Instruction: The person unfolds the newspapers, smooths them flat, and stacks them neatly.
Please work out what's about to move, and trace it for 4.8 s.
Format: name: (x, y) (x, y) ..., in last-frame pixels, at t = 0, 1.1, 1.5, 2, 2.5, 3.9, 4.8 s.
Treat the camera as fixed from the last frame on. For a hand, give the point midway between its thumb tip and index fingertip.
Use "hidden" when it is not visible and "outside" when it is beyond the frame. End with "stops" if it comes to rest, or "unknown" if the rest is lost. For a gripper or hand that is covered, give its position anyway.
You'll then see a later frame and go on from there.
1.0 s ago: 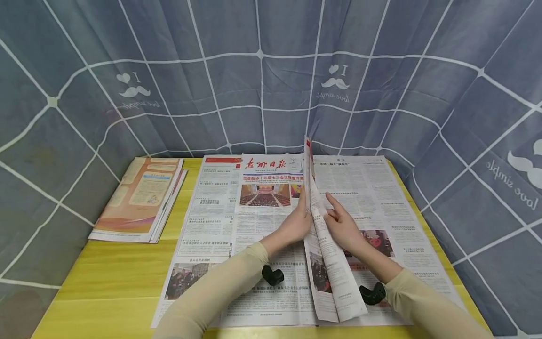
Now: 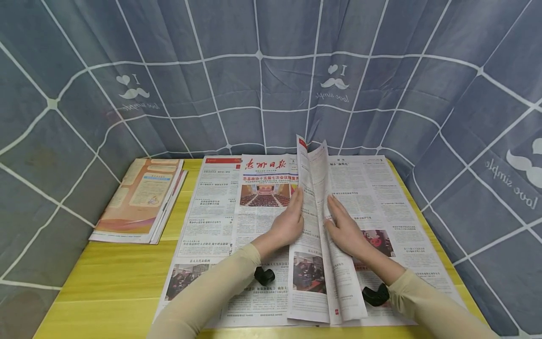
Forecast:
large newspaper with photos: (315, 235) (300, 231) (296, 230) (295, 226) (295, 224) (298, 227) (297, 228)
left hand: (298, 200) (248, 180) (231, 174) (209, 172) (188, 175) (180, 203) (183, 209)
right hand: (325, 206) (352, 199) (364, 197) (378, 196) (396, 194) (409, 210) (404, 220)

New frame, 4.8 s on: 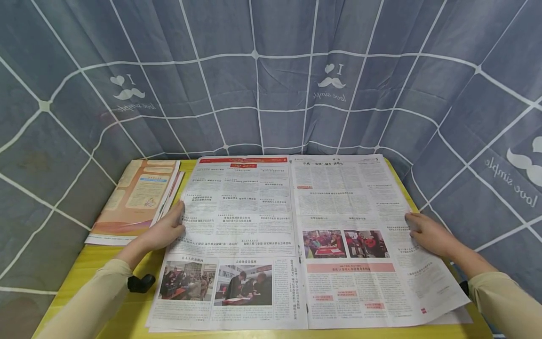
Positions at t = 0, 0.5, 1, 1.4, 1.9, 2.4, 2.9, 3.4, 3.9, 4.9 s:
left hand: (180, 213) (181, 213) (182, 213) (182, 214) (193, 212) unknown
right hand: (406, 223) (406, 224) (406, 224) (406, 224) (405, 225) (407, 228) (414, 239) (361, 227) (342, 227) (286, 220)

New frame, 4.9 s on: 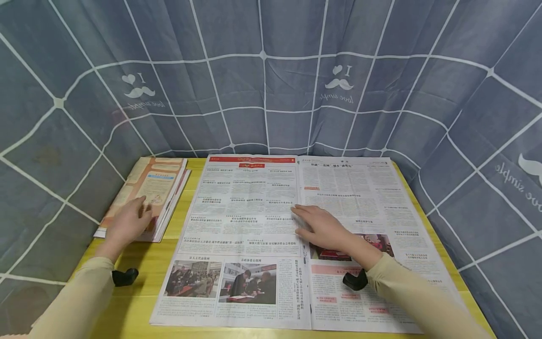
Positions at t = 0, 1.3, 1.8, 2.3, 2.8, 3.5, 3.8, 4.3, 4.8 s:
newspaper with orange back page: (147, 193) (148, 197) (147, 196) (150, 193) (148, 189) (210, 172) (237, 177) (262, 187) (292, 197)
left hand: (144, 203) (119, 217) (114, 210) (107, 211) (108, 192) (172, 180) (202, 185) (228, 189) (264, 199)
right hand: (291, 220) (229, 221) (224, 223) (226, 226) (225, 226) (242, 187) (259, 183) (288, 188) (316, 195)

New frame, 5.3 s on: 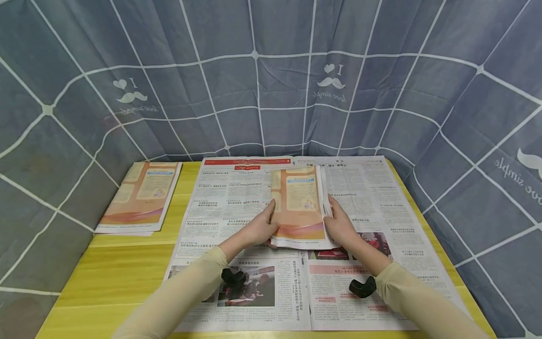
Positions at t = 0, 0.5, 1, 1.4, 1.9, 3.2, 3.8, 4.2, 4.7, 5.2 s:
newspaper with orange back page: (300, 206) (300, 210) (300, 211) (300, 212) (300, 212) (296, 210) (293, 211) (294, 211) (291, 209) (282, 208)
left hand: (275, 210) (274, 214) (271, 213) (278, 228) (277, 230) unknown

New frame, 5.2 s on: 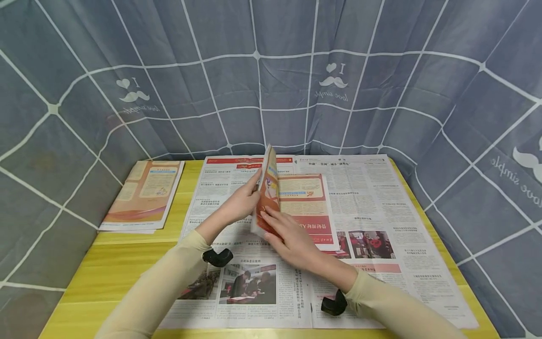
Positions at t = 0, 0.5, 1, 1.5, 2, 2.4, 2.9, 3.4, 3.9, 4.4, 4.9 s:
newspaper with orange back page: (284, 206) (275, 207) (272, 208) (272, 209) (273, 209) (273, 209) (278, 211) (290, 216) stops
left hand: (258, 177) (233, 180) (221, 188) (218, 197) (218, 199) (218, 200) (222, 202) (231, 209) (232, 212) (233, 211) (228, 211)
right hand: (261, 223) (308, 211) (328, 208) (327, 206) (328, 202) (331, 200) (332, 205) (345, 211) (345, 215) (344, 216) (340, 223)

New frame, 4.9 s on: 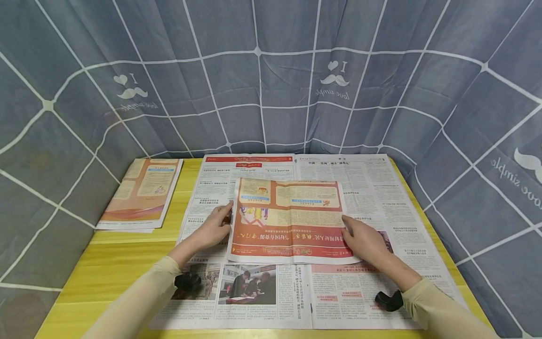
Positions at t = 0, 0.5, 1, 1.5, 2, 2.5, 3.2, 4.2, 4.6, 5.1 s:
newspaper with orange back page: (291, 219) (291, 220) (292, 220) (292, 222) (294, 221) (293, 219) (293, 215) (293, 203) (293, 196) (293, 205)
left hand: (227, 211) (237, 219) (238, 223) (236, 221) (235, 209) (232, 205) (234, 202) (237, 189) (233, 175) (229, 159)
right hand: (341, 223) (338, 223) (340, 222) (346, 219) (345, 218) (341, 212) (340, 206) (344, 187) (347, 174) (347, 166)

